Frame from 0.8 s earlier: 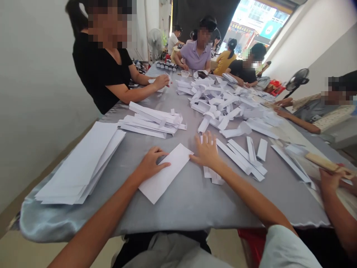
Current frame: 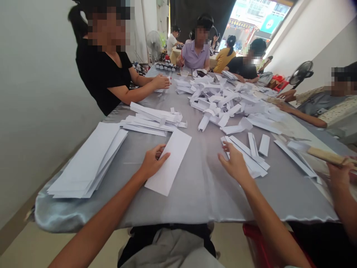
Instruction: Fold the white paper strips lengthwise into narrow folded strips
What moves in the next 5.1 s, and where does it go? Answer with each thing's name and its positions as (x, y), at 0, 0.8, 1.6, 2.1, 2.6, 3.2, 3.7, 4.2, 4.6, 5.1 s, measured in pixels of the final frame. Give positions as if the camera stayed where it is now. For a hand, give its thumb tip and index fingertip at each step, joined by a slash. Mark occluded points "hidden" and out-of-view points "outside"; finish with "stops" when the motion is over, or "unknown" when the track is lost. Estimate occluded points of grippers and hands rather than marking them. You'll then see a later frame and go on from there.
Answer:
white paper sheet: (169, 162) (185, 120) (173, 117) (172, 119) (169, 119) (177, 125) (165, 124) (179, 138) (185, 135) (181, 134)
small bunch of folded paper strips: (230, 151) (232, 162) stops
left hand: (170, 153)/(168, 146) (183, 109)/(177, 102) (176, 103)/(169, 107) (176, 112)/(172, 107) (178, 108)/(170, 107) (185, 114)/(181, 114) (167, 104)/(164, 107) (176, 108)/(170, 109) (177, 99)/(173, 103) (180, 107)/(173, 104)
right hand: (218, 153)/(221, 142) (186, 119)/(186, 111) (181, 134)/(175, 113) (177, 123)/(178, 124) (174, 136)/(180, 141) (178, 119)/(184, 131) (175, 144)/(179, 146) (173, 135)/(179, 121) (176, 125)/(180, 115) (177, 118)/(178, 114)

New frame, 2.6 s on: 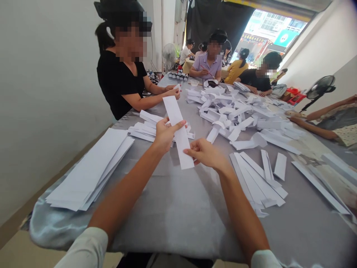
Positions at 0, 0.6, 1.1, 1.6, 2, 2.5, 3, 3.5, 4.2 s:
white paper sheet: (179, 132) (187, 140) (175, 137) (188, 155) (196, 153) (192, 151) (195, 152) (190, 150) (174, 138)
left hand: (189, 121)/(181, 118) (197, 129)/(192, 127) (178, 116)/(175, 118) (188, 122)/(181, 121) (190, 113)/(185, 116) (193, 121)/(184, 116) (192, 121)/(189, 122) (187, 120)/(179, 113) (164, 111)/(163, 108)
right hand: (183, 151)/(189, 157) (189, 133)/(194, 146) (183, 160)/(187, 162) (181, 150)/(189, 134) (186, 139)/(190, 129) (188, 133)/(188, 128) (188, 135)/(191, 129) (187, 136)/(190, 143) (178, 153)/(181, 151)

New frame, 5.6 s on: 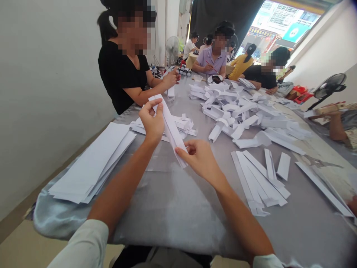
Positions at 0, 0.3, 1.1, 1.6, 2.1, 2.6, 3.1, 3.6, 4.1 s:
white paper sheet: (172, 131) (172, 131) (170, 130) (167, 125) (167, 125) (173, 128) (195, 170) (196, 179) (192, 180)
left hand: (161, 104)/(162, 100) (162, 104)/(161, 100) (158, 100)/(157, 99) (156, 97)/(156, 97) (156, 99)/(156, 98) (164, 99)/(162, 99) (185, 147)/(186, 133) (195, 173)/(196, 165) (193, 172)/(197, 157)
right hand: (176, 149)/(178, 153) (180, 148)/(184, 157) (176, 156)/(176, 155) (168, 150)/(172, 145) (172, 148)/(172, 146) (181, 150)/(184, 148) (211, 154)/(204, 153) (207, 162)/(201, 152) (201, 163)/(202, 158)

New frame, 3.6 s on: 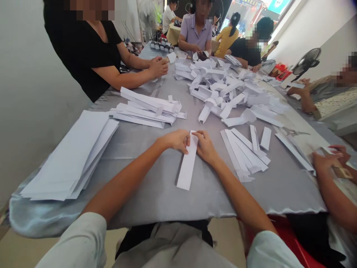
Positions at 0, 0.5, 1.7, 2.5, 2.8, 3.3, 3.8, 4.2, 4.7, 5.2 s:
white paper sheet: (188, 160) (184, 161) (192, 156) (191, 154) (191, 155) (193, 154) (195, 155) (194, 154) stops
left hand: (187, 155)/(187, 147) (184, 155)/(188, 140) (181, 140)/(190, 139) (189, 152)/(189, 135) (189, 138)/(188, 127) (187, 125)/(187, 126) (200, 161)/(194, 146) (198, 153)/(193, 145) (196, 135)/(194, 137) (194, 126)/(192, 127)
right hand: (197, 143)/(191, 134) (192, 145)/(192, 140) (189, 151)/(186, 150) (190, 191)/(183, 181) (190, 190)/(184, 179) (190, 190)/(184, 179) (193, 190)/(184, 178) (194, 191)/(184, 179) (193, 191)/(183, 179) (198, 193)/(186, 174)

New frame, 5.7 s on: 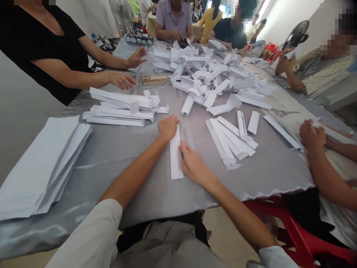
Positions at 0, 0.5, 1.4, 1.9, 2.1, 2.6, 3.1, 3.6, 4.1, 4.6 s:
white paper sheet: (176, 151) (176, 152) (171, 162) (165, 178) (166, 180) (164, 180) (169, 167) (178, 150) (167, 143) (169, 136)
left hand: (179, 120)/(177, 122) (178, 120)/(177, 123) (160, 150)/(160, 144) (161, 150)/(162, 141) (164, 155)/(165, 141) (164, 151)/(166, 145) (168, 171)/(171, 141) (170, 178)/(176, 159) (165, 160)/(169, 151) (165, 155)/(164, 145)
right hand: (186, 160)/(180, 139) (191, 196)/(177, 176) (171, 153)/(176, 138) (163, 158)/(164, 138) (166, 152)/(166, 144) (166, 153)/(166, 143) (178, 141)/(180, 136) (189, 133)/(197, 125) (171, 146)/(182, 157) (166, 153)/(181, 149)

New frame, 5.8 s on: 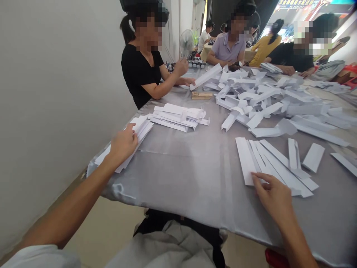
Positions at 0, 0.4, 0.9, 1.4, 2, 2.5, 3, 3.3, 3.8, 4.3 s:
white paper sheet: (246, 161) (244, 150) stops
white paper sheet: (127, 138) (175, 119) (199, 111) (197, 118) (193, 123) (187, 125) (186, 125) (188, 124) (178, 118) (173, 109)
left hand: (136, 135)/(135, 125) (173, 128)/(165, 112) (198, 105)/(192, 101) (194, 99)/(185, 85) (192, 107)/(191, 94) (190, 99)/(187, 100) (187, 101)/(183, 100) (187, 97)/(182, 101) (175, 94)/(167, 96) (160, 92)/(156, 94)
right hand: (254, 177)/(252, 176) (222, 158)/(225, 148) (201, 115)/(205, 111) (198, 118)/(203, 108) (196, 112)/(199, 112) (189, 119)/(192, 114) (190, 128)/(187, 119) (192, 130)/(189, 109) (189, 132)/(186, 127) (198, 117)/(198, 119)

